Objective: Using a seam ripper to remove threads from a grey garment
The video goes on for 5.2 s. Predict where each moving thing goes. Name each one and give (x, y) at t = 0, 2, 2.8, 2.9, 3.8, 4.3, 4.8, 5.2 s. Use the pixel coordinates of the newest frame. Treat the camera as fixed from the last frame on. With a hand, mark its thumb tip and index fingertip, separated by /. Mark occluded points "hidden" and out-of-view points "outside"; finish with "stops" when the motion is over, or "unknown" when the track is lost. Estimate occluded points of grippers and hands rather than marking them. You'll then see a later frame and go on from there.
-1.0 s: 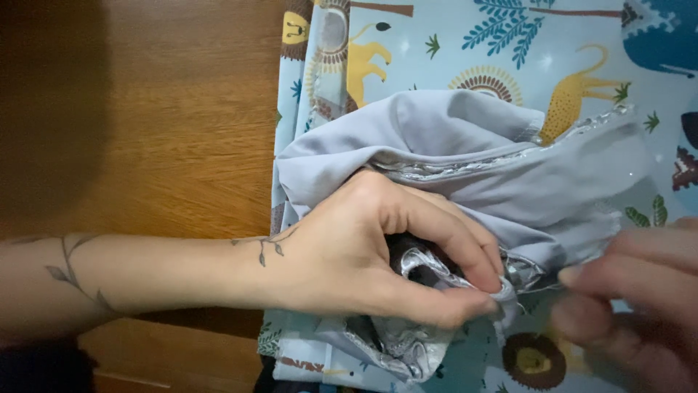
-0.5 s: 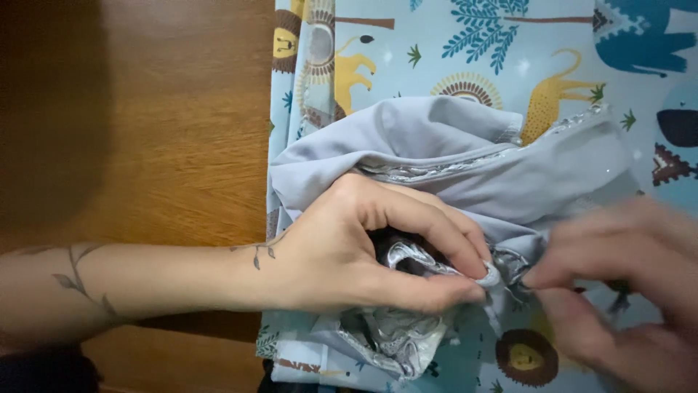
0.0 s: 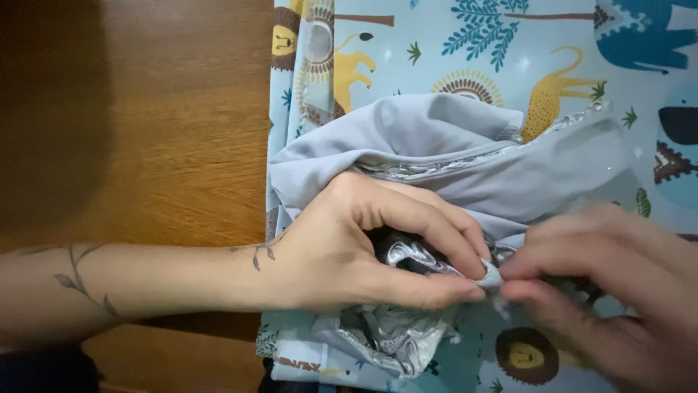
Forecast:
grey garment with silver lining: (464, 194) (506, 202) (465, 183) (465, 183) (448, 180) stops
green-handled seam ripper: (589, 295) hidden (639, 343) (648, 324) hidden hidden hidden hidden
left hand: (470, 299)/(477, 280) (489, 277)/(506, 263) (476, 279)/(496, 252) (479, 278)/(496, 256) (464, 289)/(477, 270) (466, 296)/(476, 276) stops
right hand: (510, 292)/(507, 269) outside (529, 299)/(528, 265) (541, 288)/(543, 272) (572, 317)/(534, 247) (590, 312)/(547, 278) (591, 306)/(544, 279) (561, 321)/(525, 277)

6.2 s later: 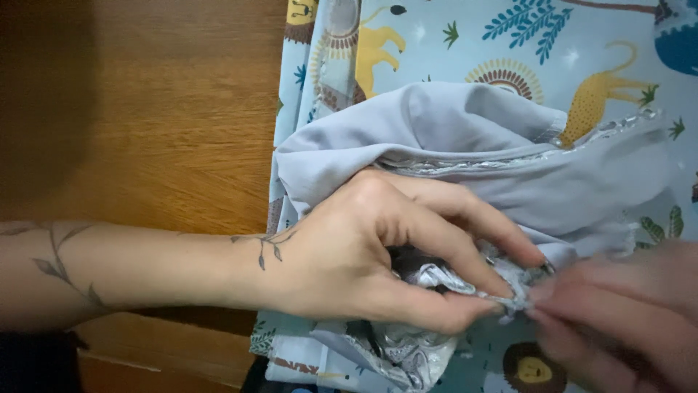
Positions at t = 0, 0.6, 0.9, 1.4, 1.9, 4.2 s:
left hand: (490, 317)/(509, 300) (491, 347)/(518, 286) (500, 321)/(515, 288) (495, 317)/(500, 300) (497, 316)/(494, 295) (501, 322)/(518, 292)
right hand: (542, 320)/(535, 287) (560, 324)/(614, 360) (542, 327)/(547, 295) (527, 324)/(510, 279) (514, 341)/(523, 302) unknown

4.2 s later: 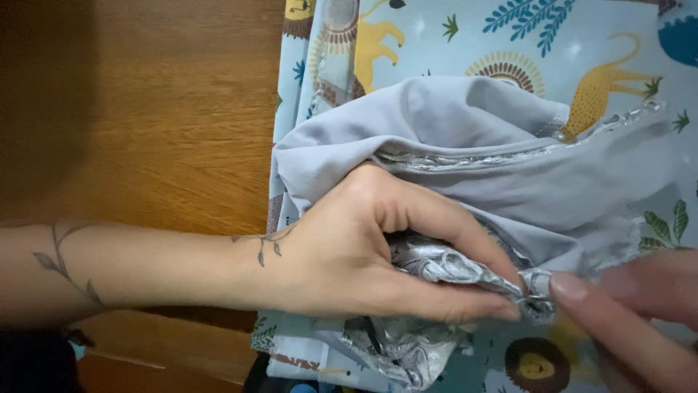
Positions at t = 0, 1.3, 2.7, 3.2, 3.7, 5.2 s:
grey garment with silver lining: (477, 191) (479, 195) (487, 191) (506, 198) (530, 200) (500, 188)
green-handled seam ripper: hidden hidden (616, 336) (622, 334) (613, 371) (595, 350)
left hand: (501, 317)/(518, 287) (507, 319)/(514, 287) (508, 294)/(513, 261) (498, 299)/(471, 225) (498, 275)/(515, 234) (502, 302)/(505, 274)

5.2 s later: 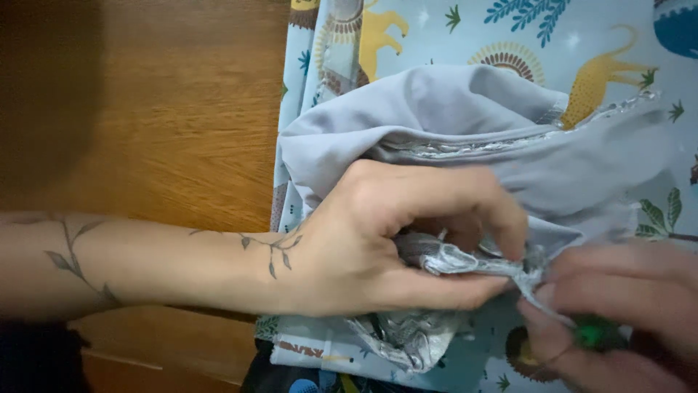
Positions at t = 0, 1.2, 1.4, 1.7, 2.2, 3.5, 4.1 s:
grey garment with silver lining: (502, 175) (496, 172) (488, 172) stops
green-handled seam ripper: (594, 333) (590, 279) (620, 259) (634, 333) hidden (561, 289) (584, 330)
left hand: (506, 279)/(509, 252) (505, 333)/(532, 301) (503, 314)/(529, 275) (498, 306)/(521, 264) (495, 305)/(519, 264) (493, 303)/(518, 267) (484, 293)/(520, 270)
right hand: (527, 307)/(543, 290) (537, 287)/(575, 249) (611, 296)/(603, 238) (632, 292)/(658, 324) (587, 327)/(596, 296) (608, 359)/(578, 289) (591, 312)/(606, 388)

